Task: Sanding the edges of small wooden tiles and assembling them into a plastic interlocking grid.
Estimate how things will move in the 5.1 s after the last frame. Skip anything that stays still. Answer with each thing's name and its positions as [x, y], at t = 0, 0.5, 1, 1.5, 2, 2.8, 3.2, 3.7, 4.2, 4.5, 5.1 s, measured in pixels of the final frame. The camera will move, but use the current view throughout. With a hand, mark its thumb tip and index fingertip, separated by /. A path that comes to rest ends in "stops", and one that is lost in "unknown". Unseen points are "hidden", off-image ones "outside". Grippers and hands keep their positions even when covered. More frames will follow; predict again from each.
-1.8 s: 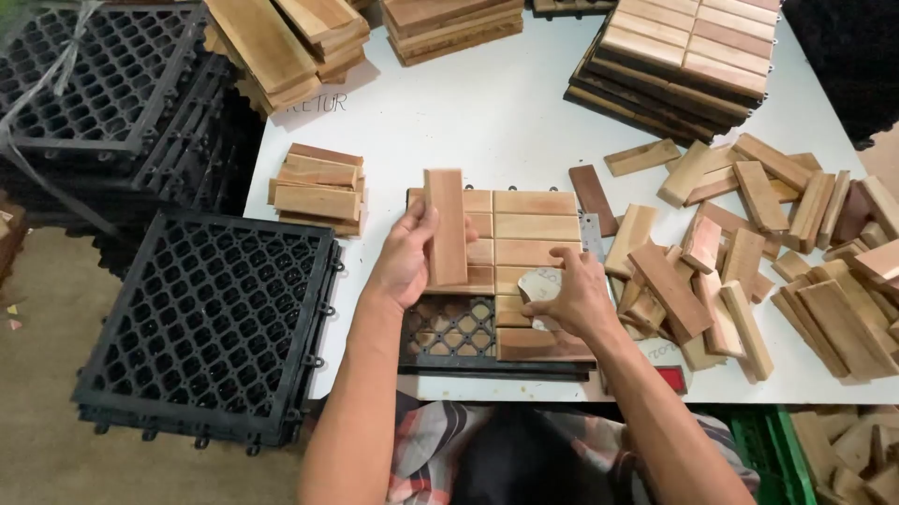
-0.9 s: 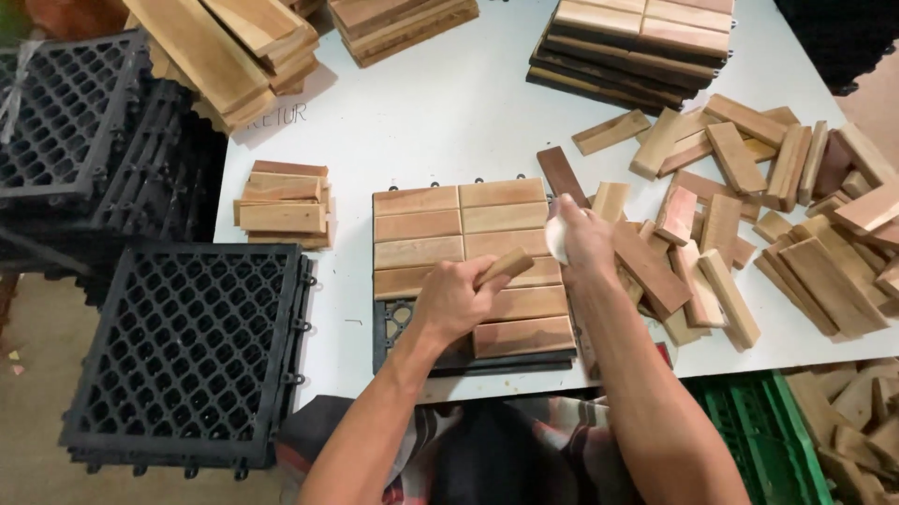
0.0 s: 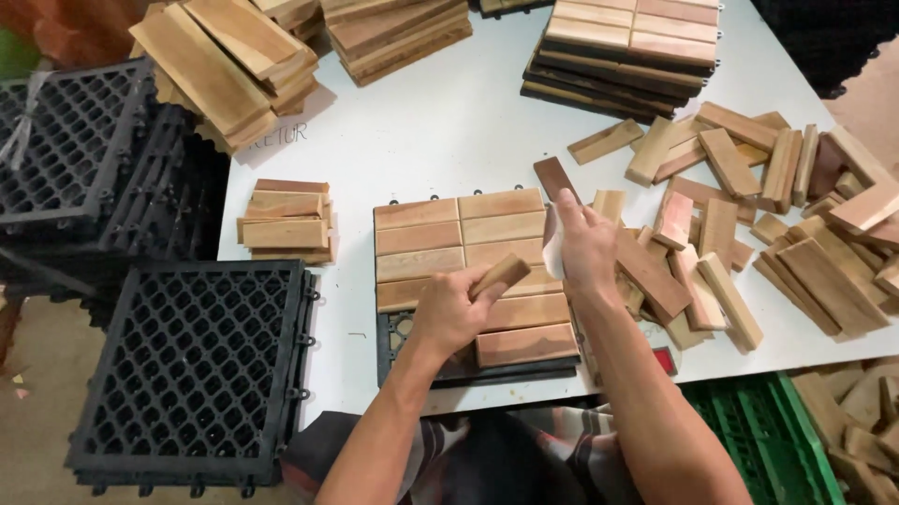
tan wooden slat: [496, 281] [488, 278] [496, 283] [491, 278] [495, 284] [485, 289] [487, 292] [488, 287] [500, 293] [498, 309] [486, 292]
round sandpaper disc: [552, 244] [541, 242] [559, 239] [568, 250] [547, 249] [563, 252] [560, 245] [544, 248] [534, 247] [507, 276] [523, 256]
left hand: [504, 292]/[498, 294] [496, 290]/[488, 295] [505, 297]/[506, 286] [504, 291]/[502, 290] [502, 298]/[478, 308] [492, 281]/[487, 223] [496, 277]/[493, 223] [496, 280]/[479, 226] [509, 307]/[505, 291] [506, 323]/[489, 315] [493, 301]/[500, 270]
right hand: [560, 194]/[554, 222] [549, 205]/[542, 225] [545, 199]/[547, 222] [555, 191]/[554, 232] [548, 199]/[552, 218] [556, 188]/[557, 226] [566, 198]/[555, 236] [545, 198]/[541, 242] [518, 202]/[525, 247] [489, 242]/[511, 256] [511, 201]/[515, 239]

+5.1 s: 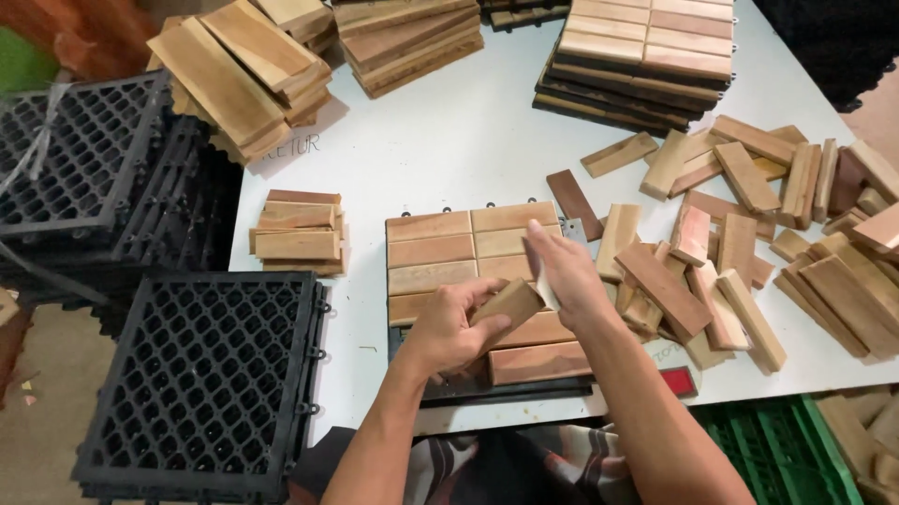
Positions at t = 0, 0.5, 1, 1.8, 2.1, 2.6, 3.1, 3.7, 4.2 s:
tan wooden slat: [504, 311] [490, 315] [490, 312] [499, 314] [500, 303] [512, 319] [482, 284] [456, 259] [504, 297]
round sandpaper disc: [541, 274] [591, 262] [582, 266] [522, 298] [526, 283] [545, 279] [545, 268] [568, 257] [542, 268]
left hand: [512, 320]/[518, 289] [495, 310]/[499, 252] [492, 291]/[491, 244] [511, 308]/[502, 316] [518, 314]/[508, 306] [515, 328]/[519, 307] [443, 251]/[443, 227] [412, 245]/[398, 231] [522, 318]/[507, 313]
right hand: [528, 219]/[533, 256] [602, 210]/[575, 249] [586, 211]/[562, 252] [498, 255]/[527, 267] [519, 231]/[530, 258] [522, 244]/[545, 263] [544, 235]/[541, 236] [614, 215]/[537, 225] [537, 285]/[514, 242]

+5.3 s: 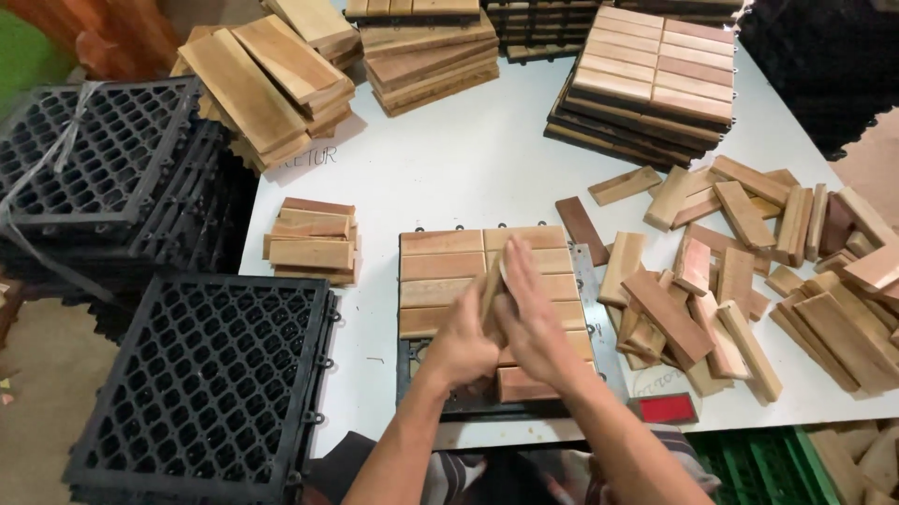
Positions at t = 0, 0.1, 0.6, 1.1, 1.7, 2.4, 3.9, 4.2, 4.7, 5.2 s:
tan wooden slat: [492, 299] [499, 318] [497, 305] [498, 303] [518, 319] [496, 308] [482, 290] [499, 254] [486, 255] [464, 278]
round sandpaper disc: [506, 281] [513, 288] [505, 294] [509, 295] [574, 273] [555, 279] hidden [539, 305] [539, 305] [531, 297]
left hand: [512, 320]/[513, 296] [512, 355]/[512, 300] [510, 354]/[511, 301] [518, 358]/[507, 285] [541, 327]/[530, 288] [524, 314]/[513, 309] [469, 271]/[468, 268] [449, 266]/[435, 226] [433, 256]/[413, 230] [449, 257]/[452, 260]
right hand: [499, 299]/[504, 246] [502, 283]/[514, 236] [493, 295]/[514, 255] [495, 289]/[516, 255] [594, 249]/[569, 222] [557, 259]/[535, 242] [522, 276]/[492, 277] [550, 259]/[552, 236] [530, 280]/[537, 253] [498, 338]/[538, 285]

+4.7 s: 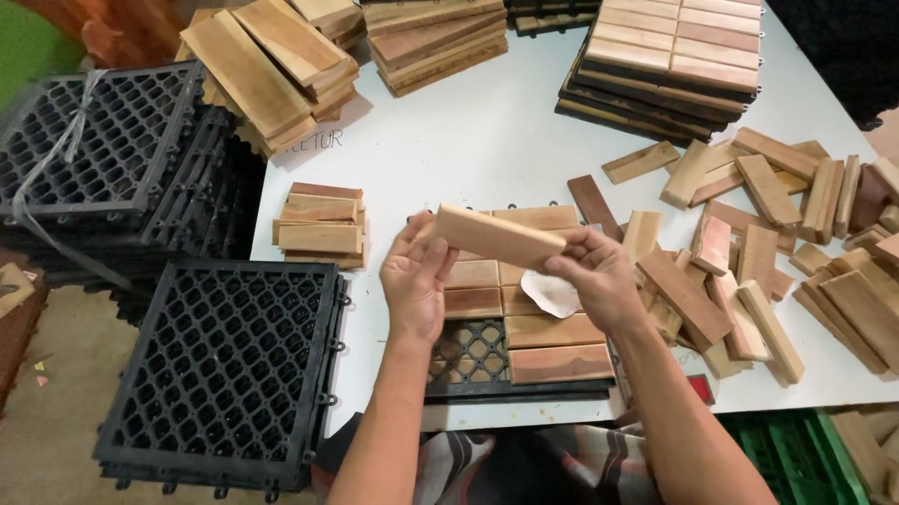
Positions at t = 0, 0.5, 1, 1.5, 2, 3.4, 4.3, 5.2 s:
tan wooden slat: [499, 238] [476, 262] [508, 282] [446, 263] [477, 275] [494, 244] [461, 332] [480, 334]
round sandpaper disc: [552, 292] [545, 281] [530, 250] [509, 325] [491, 280] [546, 287] [546, 287] [553, 265]
left hand: [444, 240]/[424, 214] [460, 240]/[463, 244] [505, 256]/[505, 256] [428, 228]/[443, 238] [471, 236]/[479, 253] [480, 256]/[443, 209] [414, 355]/[408, 340] [550, 344]/[522, 282]
right hand: [544, 264]/[551, 236] [510, 322]/[552, 269] [526, 245]/[517, 231] [522, 315]/[482, 302] [499, 295]/[470, 262] [526, 275]/[539, 223] [494, 358]/[492, 321] [531, 283]/[550, 250]

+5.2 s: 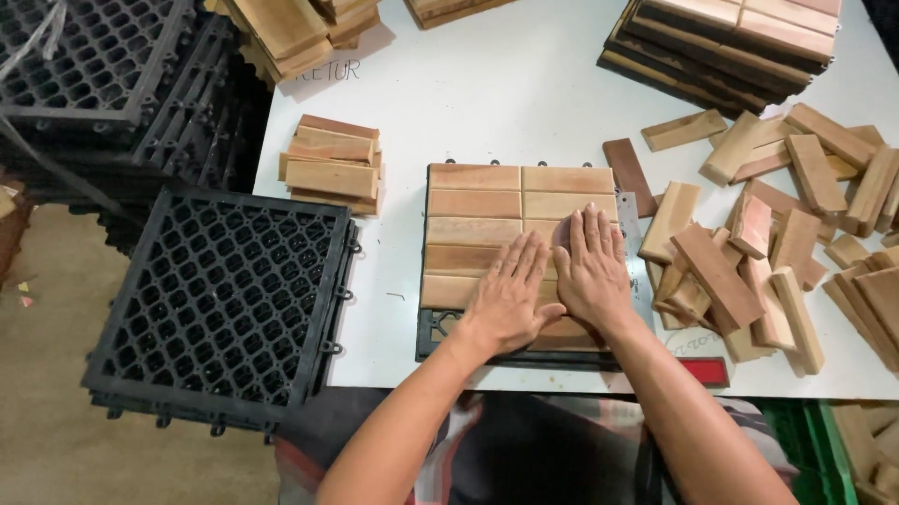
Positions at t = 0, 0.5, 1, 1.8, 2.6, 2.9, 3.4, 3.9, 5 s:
round sandpaper disc: [579, 233] [614, 246] [647, 259] stops
left hand: [571, 315]/[547, 248] [483, 246]/[459, 199] [465, 233]/[440, 197] [495, 189]/[471, 150] [501, 267]/[479, 222] [503, 265]/[478, 222] [507, 264]/[479, 226] [528, 284]/[504, 240] [511, 279]/[491, 233]
right hand: [554, 250]/[577, 217] [555, 252]/[566, 214] [532, 251]/[558, 215] [574, 187]/[594, 153] [534, 283]/[547, 237] [568, 278]/[587, 239] [547, 308]/[567, 266] [525, 299]/[546, 257] [572, 304]/[589, 264]

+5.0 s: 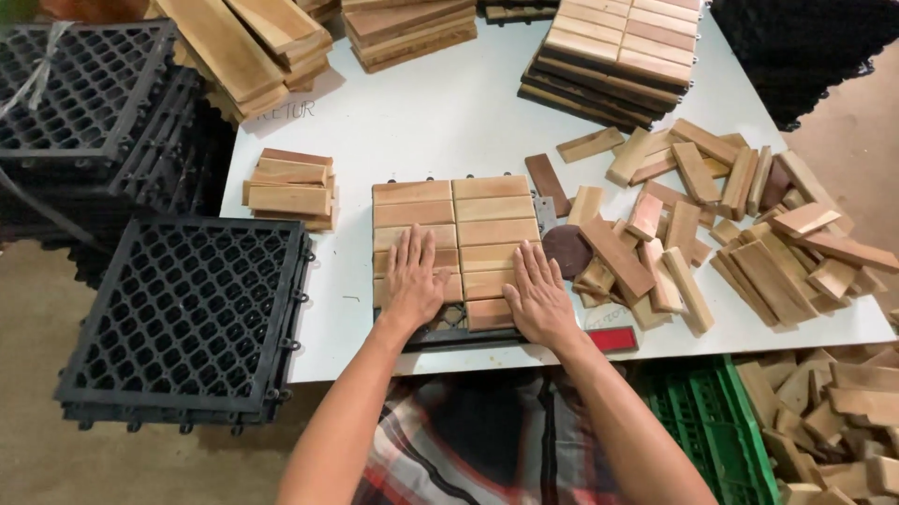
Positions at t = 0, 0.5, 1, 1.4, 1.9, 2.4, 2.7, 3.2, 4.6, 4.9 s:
pale wooden slat: [659, 275] [659, 275] [659, 275] [659, 275] [659, 275] [658, 272] [684, 270] [540, 264] [464, 272] [477, 285]
left hand: [451, 272]/[432, 234] [442, 270]/[424, 233] [409, 264]/[384, 234] [554, 305]/[530, 254] [555, 311]/[540, 270] [630, 311]/[651, 263] [666, 276]/[641, 227] [505, 264]/[502, 241] [471, 290]/[466, 268] [474, 278]/[473, 286]
right hand: [503, 288]/[517, 255] [477, 292]/[493, 255] [489, 300]/[508, 263] [557, 275]/[559, 244] [562, 266]/[562, 248] [647, 298]/[671, 283] [680, 302]/[714, 286] [570, 303]/[623, 265] [479, 315]/[483, 309] [565, 290]/[561, 262]

